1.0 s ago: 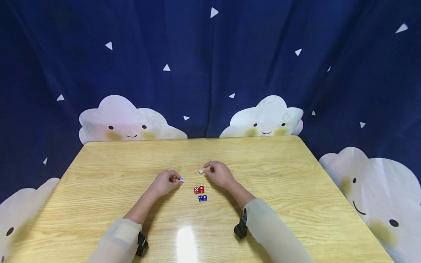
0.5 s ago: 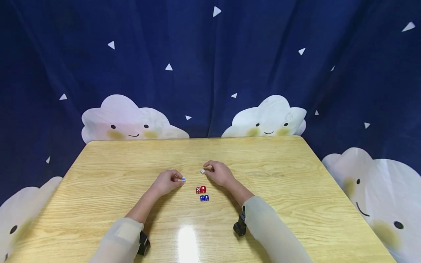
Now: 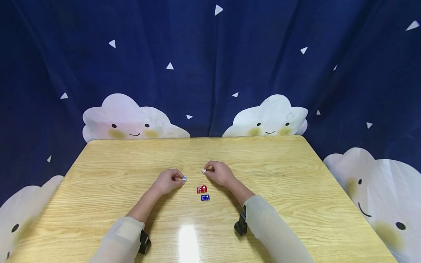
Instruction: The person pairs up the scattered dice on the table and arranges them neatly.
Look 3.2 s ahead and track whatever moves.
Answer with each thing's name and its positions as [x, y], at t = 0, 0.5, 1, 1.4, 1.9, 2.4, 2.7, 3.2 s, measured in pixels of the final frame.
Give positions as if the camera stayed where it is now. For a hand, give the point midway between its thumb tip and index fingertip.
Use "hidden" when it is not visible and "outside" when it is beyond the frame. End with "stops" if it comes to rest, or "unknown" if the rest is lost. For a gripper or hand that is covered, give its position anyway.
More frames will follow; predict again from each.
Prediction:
small white die: [204, 171] [203, 171] [201, 173] [199, 174] [194, 176] [189, 178] stops
right hand: [206, 171] [206, 172] [203, 173] [201, 175] [196, 177] [193, 179] stops

